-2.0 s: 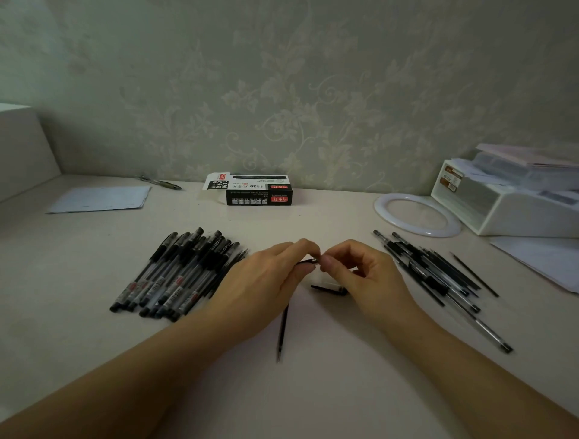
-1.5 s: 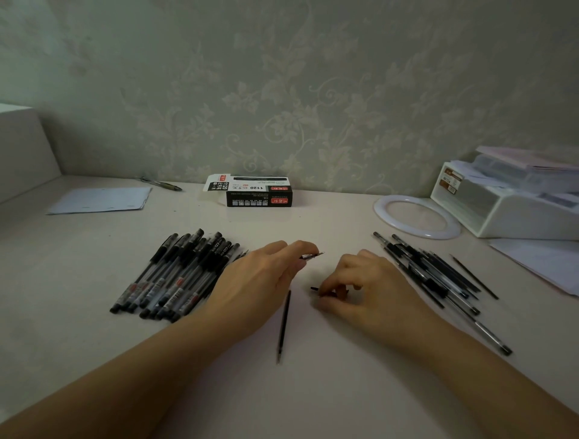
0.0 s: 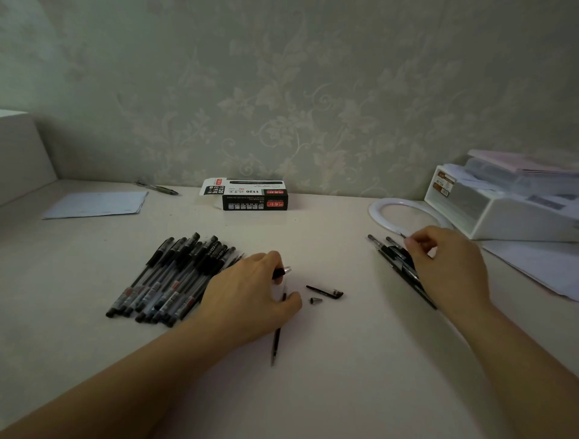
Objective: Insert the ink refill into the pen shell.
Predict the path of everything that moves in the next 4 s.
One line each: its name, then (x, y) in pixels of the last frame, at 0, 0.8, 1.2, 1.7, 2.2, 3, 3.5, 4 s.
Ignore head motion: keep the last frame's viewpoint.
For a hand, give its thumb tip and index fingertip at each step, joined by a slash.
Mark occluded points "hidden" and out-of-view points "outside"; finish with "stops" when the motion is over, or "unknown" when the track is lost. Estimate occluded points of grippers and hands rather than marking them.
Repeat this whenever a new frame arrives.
clear pen barrel with black grip: (271, 275) (274, 276) (281, 284) (284, 284) (276, 252) (277, 268) (278, 269) (280, 273)
black ink refill: (278, 330) (261, 336) (258, 340) (253, 346) (286, 299) (349, 240) stops
left hand: (302, 288)/(281, 278) (294, 280)/(270, 284) (294, 277)/(272, 281) (284, 274)/(272, 277) (294, 243)/(287, 262) (297, 258)/(305, 254) (299, 260)/(311, 258) (300, 265)/(314, 259)
right hand: (409, 238)/(409, 246) (338, 263)/(332, 261) (320, 277)/(313, 278) (314, 282)/(308, 284) (294, 282)/(291, 288) (367, 231)/(348, 236) (368, 236)/(353, 241) (369, 231)/(352, 240)

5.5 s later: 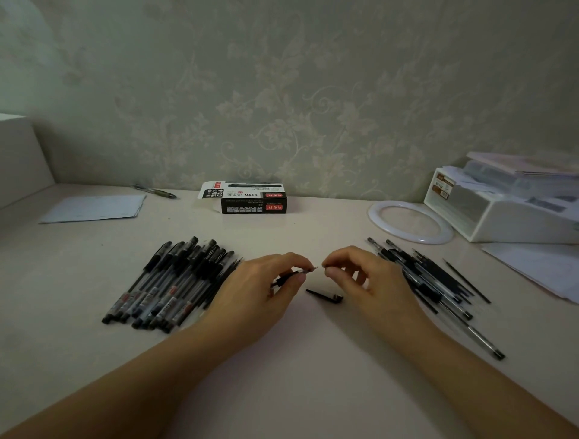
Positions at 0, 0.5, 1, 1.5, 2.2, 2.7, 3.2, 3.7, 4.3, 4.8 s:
clear pen barrel with black grip: (279, 281) (281, 285) (290, 283) (291, 284) (288, 281) (280, 274) (277, 279) (284, 288) (283, 290) (289, 286)
clear pen cap with black clip: (325, 295) (325, 295) (325, 295) (325, 295) (325, 295) (325, 295) (327, 278) (326, 286) (323, 290) (326, 283)
small metal pen nose cone: (324, 268) (319, 274) (315, 278) (319, 280) (318, 277) (311, 266) (307, 276) hidden hidden hidden
left hand: (306, 274)/(317, 268) (308, 278)/(319, 276) (310, 283)/(318, 280) (313, 284)/(318, 279) (313, 282)/(317, 277) (302, 271)/(304, 269) (299, 279)/(303, 275) (310, 289)/(316, 287) (310, 294)/(314, 289) (311, 288)/(313, 284)
right hand: (328, 271)/(323, 270) (322, 278)/(316, 270) (317, 278)/(315, 281) (320, 271)/(321, 289) (320, 272)/(323, 291) (314, 287)/(323, 275) (329, 280)/(325, 276) (312, 294)/(311, 287) (313, 296)/(309, 289) (311, 288)/(307, 282)

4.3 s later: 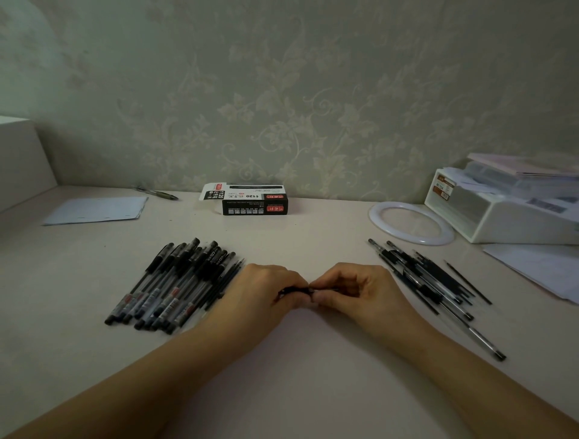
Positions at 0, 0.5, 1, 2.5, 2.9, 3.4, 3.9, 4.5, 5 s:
clear pen barrel with black grip: (284, 291) (290, 287) (198, 256) hidden hidden hidden hidden hidden hidden
clear pen cap with black clip: (324, 291) (328, 284) (221, 231) hidden hidden hidden hidden hidden hidden
clear pen barrel with black grip: (462, 321) (462, 321) (417, 264) (289, 288) (285, 273) (290, 274) (295, 280) stops
clear pen cap with black clip: hidden hidden hidden (314, 278) (322, 267) (321, 280) stops
small metal pen nose cone: hidden hidden hidden hidden (297, 267) (309, 271) (317, 278) stops
left hand: (311, 295)/(315, 290) (312, 289)/(314, 285) (212, 239)/(209, 224) (315, 285)/(303, 294) (311, 275)/(292, 271) (303, 274)/(304, 268) (316, 280)/(314, 282) (314, 287)/(303, 284) (312, 280)/(307, 284)
right hand: (314, 297)/(310, 290) (312, 289)/(309, 283) (391, 258)/(401, 259) (310, 274)/(314, 285) (325, 265)/(331, 268) (320, 266)/(321, 271) (318, 273)/(313, 288) (315, 273)/(315, 282) (315, 278)/(313, 278)

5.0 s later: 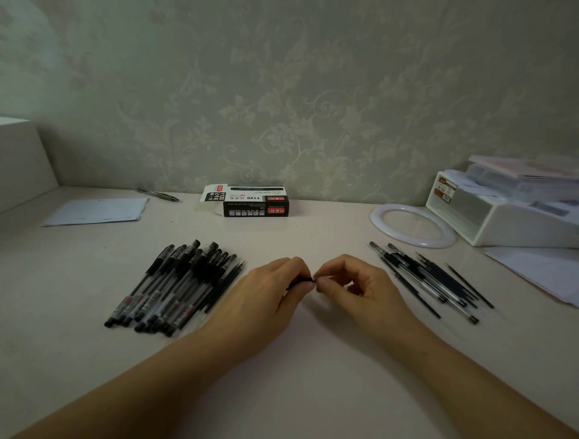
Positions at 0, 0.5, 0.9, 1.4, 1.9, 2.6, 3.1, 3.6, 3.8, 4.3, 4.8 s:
clear pen barrel with black grip: (294, 283) (294, 279) (290, 272) (297, 276) (255, 261) (231, 260) (285, 268) (283, 278) stops
small metal pen nose cone: (317, 281) (338, 264) (314, 301) (317, 299) (317, 299) (317, 299) (317, 299) (317, 299) (317, 299) (317, 299) (320, 288)
thin ink refill: hidden (320, 269) (312, 263) (328, 263) (393, 260) (397, 274) (403, 292) stops
black ink refill: hidden hidden hidden hidden hidden (235, 272) (305, 266) (350, 256) (351, 256) (332, 263) (313, 270)
left hand: (313, 283)/(308, 287) (308, 276)/(316, 272) (298, 270)/(311, 264) (316, 273)/(329, 259) (262, 261)/(254, 261) (227, 263)/(222, 271) (303, 270)/(296, 266) (305, 272)/(314, 270) stops
right hand: (317, 281)/(314, 281) (332, 263)/(331, 265) (313, 301)/(318, 299) (332, 262)/(320, 265) (379, 257)/(382, 266) (364, 260)/(363, 253) (317, 274)/(312, 269) (374, 245)/(361, 254) (370, 247)/(359, 253) (327, 265)/(322, 270) (319, 289)/(318, 288)

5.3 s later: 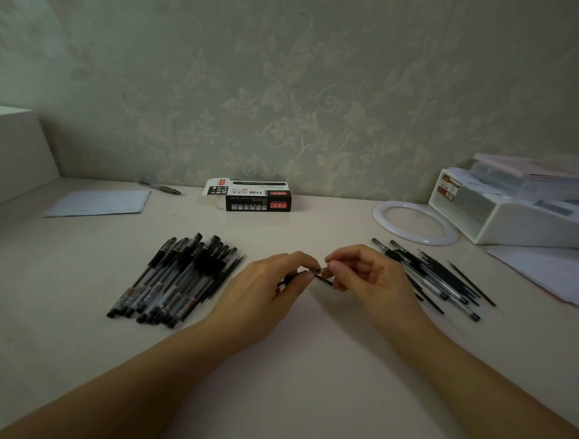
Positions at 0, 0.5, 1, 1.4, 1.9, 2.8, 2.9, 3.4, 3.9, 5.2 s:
clear pen barrel with black grip: (288, 280) (290, 282) (296, 279) (294, 277) (294, 279) (283, 277) (282, 277) (282, 277) (284, 278) (188, 250)
clear pen cap with black clip: (326, 281) hidden hidden hidden hidden (334, 277) (329, 277) (324, 277) (317, 281) (201, 238)
small metal pen nose cone: (327, 266) (318, 276) (320, 277) (319, 275) (321, 277) (309, 275) (309, 275) (310, 275) hidden hidden
left hand: (315, 273)/(322, 271) (317, 282)/(319, 278) (313, 280)/(317, 278) (311, 278)/(316, 277) (313, 281)/(317, 278) (298, 277)/(302, 274) (297, 277)/(301, 275) (300, 276)/(304, 272) (303, 276)/(307, 273) (183, 241)/(189, 239)
right hand: (331, 267)/(328, 262) (320, 284)/(316, 274) (322, 265)/(321, 281) (317, 269)/(318, 281) (320, 273)/(322, 288) (339, 274)/(337, 274) (337, 276)/(333, 273) (332, 274)/(329, 272) (319, 282)/(318, 277) (332, 267)/(329, 257)

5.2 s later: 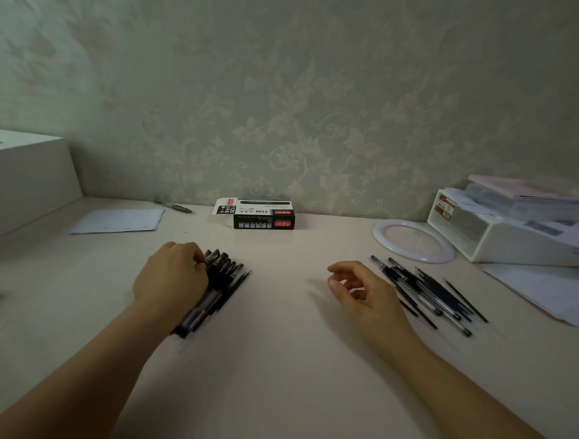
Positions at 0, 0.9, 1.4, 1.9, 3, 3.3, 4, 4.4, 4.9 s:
clear pen with black grip: (406, 285) (402, 282) (394, 260) (327, 278) (302, 300) (301, 301) (304, 304) (302, 300) (295, 299)
clear pen cap with black clip: (377, 262) (378, 262) (367, 232) (363, 252) (325, 294) (324, 294) (320, 298) (322, 295) (326, 299)
left hand: (195, 258)/(200, 256) (295, 293)/(299, 299) (297, 292)/(301, 298) (315, 290)/(318, 284) (316, 302)/(310, 306) (317, 303)/(314, 307) (312, 308)/(302, 312) (316, 303)/(308, 303) (298, 294)/(300, 296)
right hand: (331, 283)/(328, 273) (401, 279)/(404, 282) (390, 257)/(396, 262) (326, 273)/(323, 274) (314, 291)/(318, 299) (315, 292)/(319, 301) (310, 299)/(315, 301) (313, 294)/(322, 301) (322, 300)/(326, 301)

